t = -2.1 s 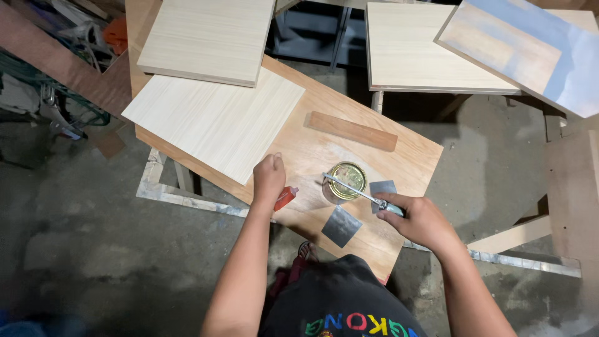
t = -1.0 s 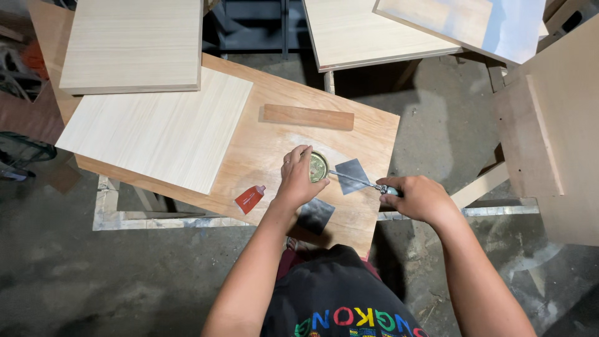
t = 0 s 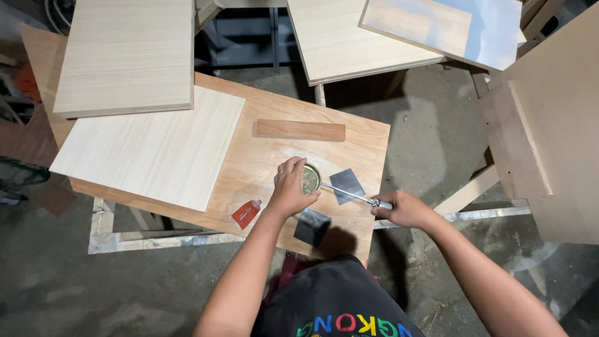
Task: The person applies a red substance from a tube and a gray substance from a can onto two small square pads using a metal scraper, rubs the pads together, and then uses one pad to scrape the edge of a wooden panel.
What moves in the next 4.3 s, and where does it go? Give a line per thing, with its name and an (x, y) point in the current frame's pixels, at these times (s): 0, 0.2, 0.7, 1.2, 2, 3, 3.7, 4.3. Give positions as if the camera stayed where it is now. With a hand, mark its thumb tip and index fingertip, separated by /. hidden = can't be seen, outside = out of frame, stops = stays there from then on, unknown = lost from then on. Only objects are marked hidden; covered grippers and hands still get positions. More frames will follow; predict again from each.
screwdriver with green handle: (365, 199) (365, 198) (376, 203) (371, 197) (362, 182) (365, 186) (359, 190) (356, 184)
round metal can lid: (306, 179) (306, 179) (314, 185) (314, 182) (313, 183) (314, 182) (315, 181) (254, 166)
left hand: (319, 195)/(306, 162) (318, 194)/(305, 162) (310, 203)/(327, 167) (314, 205)/(318, 165) (314, 205)/(318, 165) (312, 204)/(321, 162) (314, 202)/(322, 159) (235, 162)/(250, 161)
right hand: (373, 210)/(370, 207) (376, 210)/(373, 190) (389, 217)/(383, 206) (380, 207)/(379, 198) (378, 194)/(378, 191) (374, 195)/(372, 185) (361, 199)/(356, 201) (353, 192)/(350, 195)

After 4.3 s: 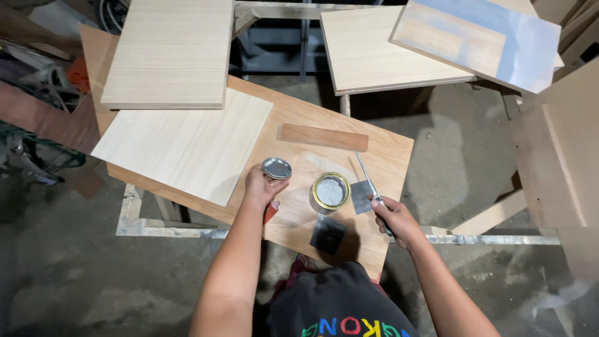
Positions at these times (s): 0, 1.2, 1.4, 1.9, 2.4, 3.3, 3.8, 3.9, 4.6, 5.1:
screwdriver with green handle: (375, 195) (379, 227) (378, 229) (374, 212) (367, 214) (371, 181) (375, 184) (389, 185) (364, 173) (346, 165)
square metal scraper: (328, 236) (331, 231) (334, 232) (333, 234) (332, 238) (347, 249) (359, 256) (364, 257) (374, 246) (362, 248)
left hand: (259, 163)/(272, 164) (338, 247)/(316, 223) (338, 251)/(328, 228) (346, 259)/(337, 257) (336, 255)/(317, 245) (335, 255)/(331, 254) (346, 257)/(342, 254) (350, 255)/(347, 249) (357, 233)/(357, 232) (343, 240)/(342, 241)
right hand: (371, 202)/(368, 206) (364, 239)/(369, 239) (361, 238)/(366, 238) (360, 223)/(366, 220) (356, 225)/(358, 216) (361, 205)/(366, 176) (371, 209)/(376, 182) (380, 209)/(390, 180) (370, 182)/(366, 168) (352, 174)/(348, 164)

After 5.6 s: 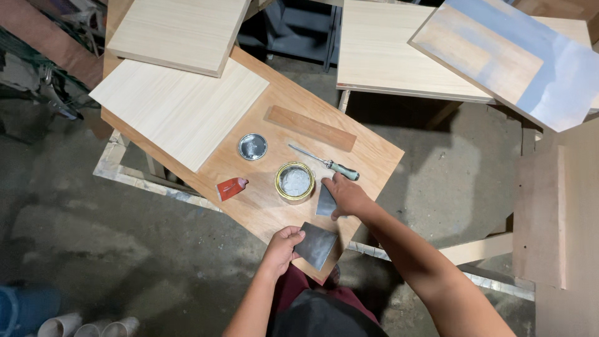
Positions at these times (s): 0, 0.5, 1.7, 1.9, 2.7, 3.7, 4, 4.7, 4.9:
screwdriver with green handle: (326, 163) (326, 163) (326, 163) (326, 163) (343, 160) (309, 183) (311, 182) (330, 189) (335, 193)
square metal scraper: (315, 245) (301, 239) (292, 242) (294, 247) (248, 172) (260, 161) (269, 163) stops
square metal scraper: (328, 199) (355, 220) (334, 219) (279, 235) (230, 167) (243, 150) (251, 152) (253, 142) (254, 141)
left hand: (304, 233)/(303, 233) (295, 242)/(294, 235) (284, 249)/(283, 253) (292, 243)/(285, 259) (236, 176)/(237, 174) (256, 166)/(258, 163) (262, 170)/(264, 166) (258, 164)/(258, 156) (259, 168)/(261, 158)
right hand: (334, 222)/(323, 182) (360, 211)/(362, 211) (346, 229)/(348, 223) (304, 256)/(304, 243) (359, 179)/(370, 168) (307, 189)/(319, 184) (316, 183)/(327, 185) (355, 190)/(360, 199) (363, 194)/(368, 204)

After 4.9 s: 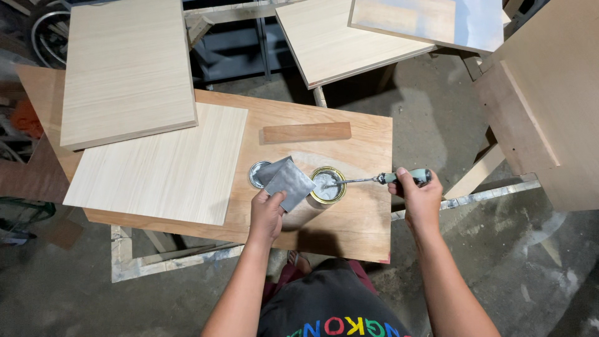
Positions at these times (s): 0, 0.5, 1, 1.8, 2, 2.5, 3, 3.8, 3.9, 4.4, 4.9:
screwdriver with green handle: (379, 179) (387, 177) (379, 183) (374, 189) (375, 189) (374, 188) (371, 194) (370, 193) (369, 192) (367, 198) (368, 197)
square metal scraper: (289, 185) (309, 189) (310, 190) (305, 186) (308, 188) (307, 188) (306, 182) (307, 188) (307, 188) (310, 184) (311, 185)
square metal scraper: (270, 170) (295, 167) (299, 165) (296, 161) (298, 162) (298, 162) (297, 156) (301, 162) stops
left hand: (286, 192)/(282, 183) (304, 191)/(302, 180) (303, 192)/(302, 182) (297, 189)/(298, 178) (300, 191)/(300, 181) (299, 191)/(301, 181) (299, 185)/(301, 174) (299, 189)/(301, 180) (300, 189)/(301, 181) (301, 186)/(302, 177) (303, 186)/(304, 177)
right hand: (401, 169)/(408, 175) (418, 168)/(421, 173) (406, 181)/(410, 178) (389, 202)/(390, 188) (392, 198)/(392, 189) (389, 196)/(391, 187) (388, 204)/(376, 188) (380, 204)/(377, 188) (379, 203)/(376, 189) (379, 205)/(367, 194) (378, 209)/(369, 193)

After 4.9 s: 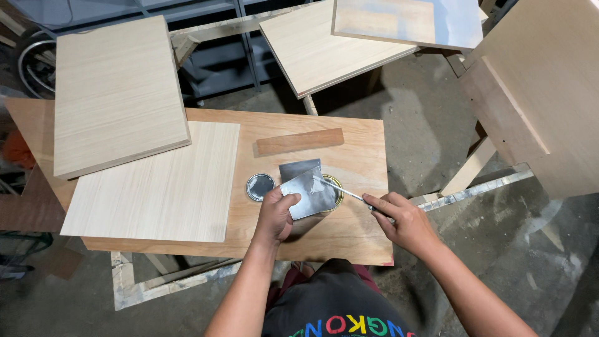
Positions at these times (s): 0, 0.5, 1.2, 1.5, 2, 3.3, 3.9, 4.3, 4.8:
screwdriver with green handle: (365, 201) (363, 198) (363, 208) (365, 208) (368, 205) (344, 190) stops
round metal can lid: (260, 187) (260, 187) (260, 187) (260, 187) (260, 187) (260, 187) (254, 187) (252, 196) (330, 187)
square metal scraper: (308, 194) (307, 195) (308, 193) (311, 194) (310, 194) (244, 222) (230, 253) (228, 244) (263, 208)
square metal scraper: (297, 168) (296, 168) (297, 168) (299, 168) (298, 169) (222, 210) (206, 246) (205, 233) (244, 192)
left hand: (301, 196)/(300, 187) (300, 195)/(300, 186) (300, 196)/(300, 186) (303, 198)/(302, 188) (302, 197)/(301, 187) (239, 228)/(231, 225) (223, 264)/(217, 263) (223, 249)/(217, 248) (256, 212)/(250, 207)
right hand: (377, 213)/(366, 198) (374, 208)/(364, 199) (366, 219)/(357, 201) (370, 217)/(359, 200) (373, 217)/(365, 200) (345, 197)/(342, 191) (260, 203)/(262, 201) (253, 210)/(260, 206) (348, 172)/(347, 173)

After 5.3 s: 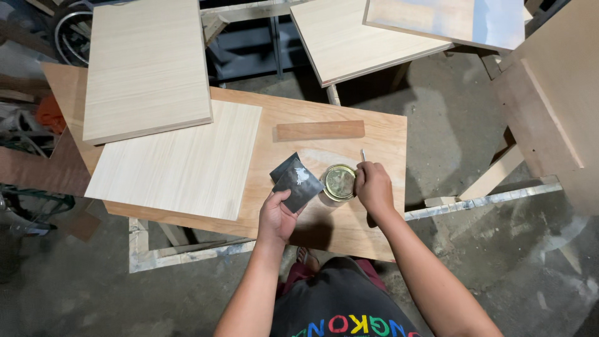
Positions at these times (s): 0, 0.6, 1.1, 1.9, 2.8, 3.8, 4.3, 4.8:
small metal can of gray filler: (338, 186) (344, 192) (354, 209) stops
round metal can lid: (341, 181) (346, 188) (357, 208) (363, 207) stops
square metal scraper: (299, 185) (306, 186) (319, 181) (302, 179) (246, 213) (346, 188) (344, 186) (338, 187)
square metal scraper: (284, 168) (292, 167) (307, 162) (289, 161) (227, 199) (336, 162) (334, 160) (328, 160)
red squeeze tube: (271, 220) (271, 220) (271, 220) hidden hidden (403, 186) (406, 175) (400, 173)
left hand: (290, 190)/(287, 182) (298, 189)/(295, 181) (313, 183)/(308, 178) (295, 181)/(290, 175) (240, 217)/(234, 212) (336, 191)/(337, 181) (333, 190)/(333, 182) (329, 187)/(330, 180)
right hand: (360, 171)/(359, 168) (330, 206)/(339, 171) (356, 185)/(362, 161) (369, 165)/(360, 193) (268, 230)/(266, 226) (412, 177)/(402, 177) (421, 173)/(400, 162) (403, 172)/(386, 161)

